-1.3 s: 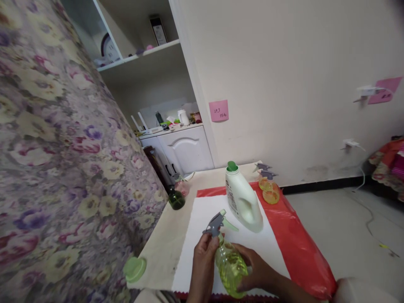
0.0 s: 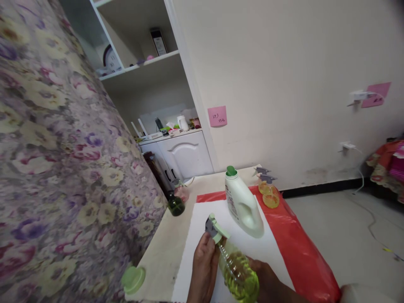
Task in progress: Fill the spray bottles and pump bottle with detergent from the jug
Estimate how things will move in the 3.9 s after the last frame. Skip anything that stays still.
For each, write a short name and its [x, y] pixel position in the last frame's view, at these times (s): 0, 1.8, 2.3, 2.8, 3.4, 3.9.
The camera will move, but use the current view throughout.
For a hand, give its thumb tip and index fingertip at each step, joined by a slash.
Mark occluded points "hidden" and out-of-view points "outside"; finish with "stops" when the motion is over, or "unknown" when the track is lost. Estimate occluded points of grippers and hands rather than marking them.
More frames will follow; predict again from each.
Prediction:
yellow spray bottle: [237, 270] [246, 272] [233, 257] [240, 263] [238, 263] [235, 257]
left hand: [215, 236]/[217, 227] [227, 245]/[235, 243] [214, 235]/[218, 233] [224, 241]/[228, 236] [223, 243]/[223, 237] [217, 241]/[217, 235]
right hand: [247, 271]/[230, 260] [230, 258]/[222, 259] [245, 251]/[232, 254] [243, 241]/[226, 262] [242, 240]/[224, 255] [243, 241]/[228, 257]

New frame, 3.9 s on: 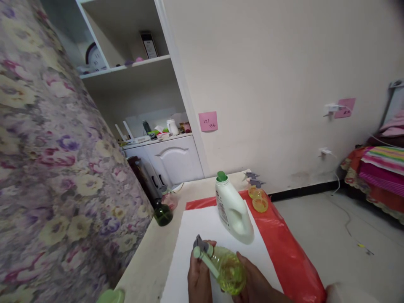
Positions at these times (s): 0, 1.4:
yellow spray bottle: [227, 268] [222, 291]
left hand: [208, 253]/[207, 246] [213, 260]/[217, 255]

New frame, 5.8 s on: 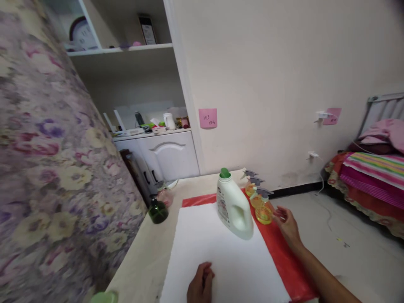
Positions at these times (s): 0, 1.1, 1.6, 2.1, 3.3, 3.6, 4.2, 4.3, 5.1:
dark green pump bottle: [158, 212] [158, 212] [158, 210] [173, 226] [235, 291] [235, 293] [236, 296] stops
black pump head with tube: [153, 200] [153, 200] [153, 202] [162, 211] [214, 249] [210, 254] [213, 259] [213, 258] [215, 256]
left hand: [210, 271]/[211, 266] [168, 239]/[164, 232] [164, 210]/[152, 205] [174, 224]/[165, 213] [217, 256]/[222, 252] [218, 258]/[217, 247] [216, 262]/[219, 251] [218, 262]/[219, 254] [218, 267]/[218, 254]
right hand: [272, 215]/[277, 208] [224, 276]/[225, 276] unknown

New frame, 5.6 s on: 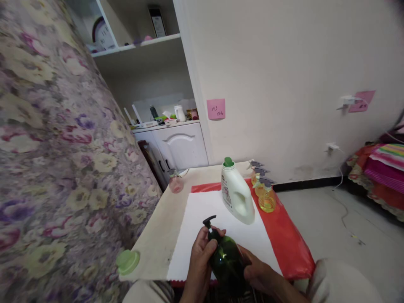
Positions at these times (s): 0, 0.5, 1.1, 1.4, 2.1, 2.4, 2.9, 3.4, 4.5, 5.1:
dark green pump bottle: [229, 264] [229, 264] [227, 264] [226, 261] [227, 245] [225, 242] [224, 242] [217, 232] stops
black pump head with tube: [211, 228] [211, 228] [204, 227] [191, 222] [187, 215] [189, 219] [190, 222] stops
pale green detergent jug: [236, 192] [236, 192] [236, 192] [236, 192] [236, 192] [236, 192] [236, 192] [236, 192] hidden [242, 203]
left hand: [215, 239]/[216, 229] [214, 237]/[217, 226] [211, 230]/[208, 224] [194, 223]/[192, 217] [192, 214]/[188, 217] [193, 221]/[189, 223] [193, 225]/[189, 218] [205, 239]/[206, 227] [213, 246]/[207, 225] [214, 246]/[207, 224]
right hand: [246, 281]/[222, 241] [246, 281]/[222, 241] [249, 288]/[222, 244] [244, 291]/[222, 244] [231, 265]/[228, 229] [225, 261]/[228, 228] [224, 261]/[228, 227] [217, 248]/[221, 219] unknown

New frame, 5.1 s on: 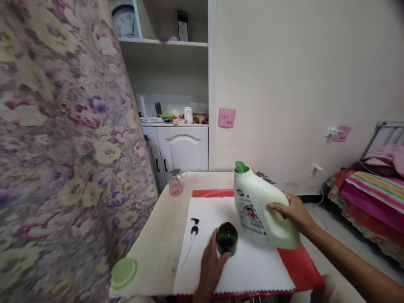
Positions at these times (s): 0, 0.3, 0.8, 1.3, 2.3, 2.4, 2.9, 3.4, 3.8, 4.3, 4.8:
pale green detergent jug: [261, 209] [282, 229] [289, 240] [290, 241] [289, 235] [289, 235] stops
left hand: [224, 255]/[216, 231] [227, 257]/[216, 230] [229, 259]/[217, 231] [224, 249]/[217, 230] [232, 232]/[234, 227] stops
right hand: [268, 205]/[273, 204] [281, 223]/[284, 215] [284, 237]/[269, 213] [285, 239]/[268, 216] [279, 235]/[262, 213] [279, 233]/[263, 213] [279, 231]/[262, 213] [280, 228]/[266, 216] stops

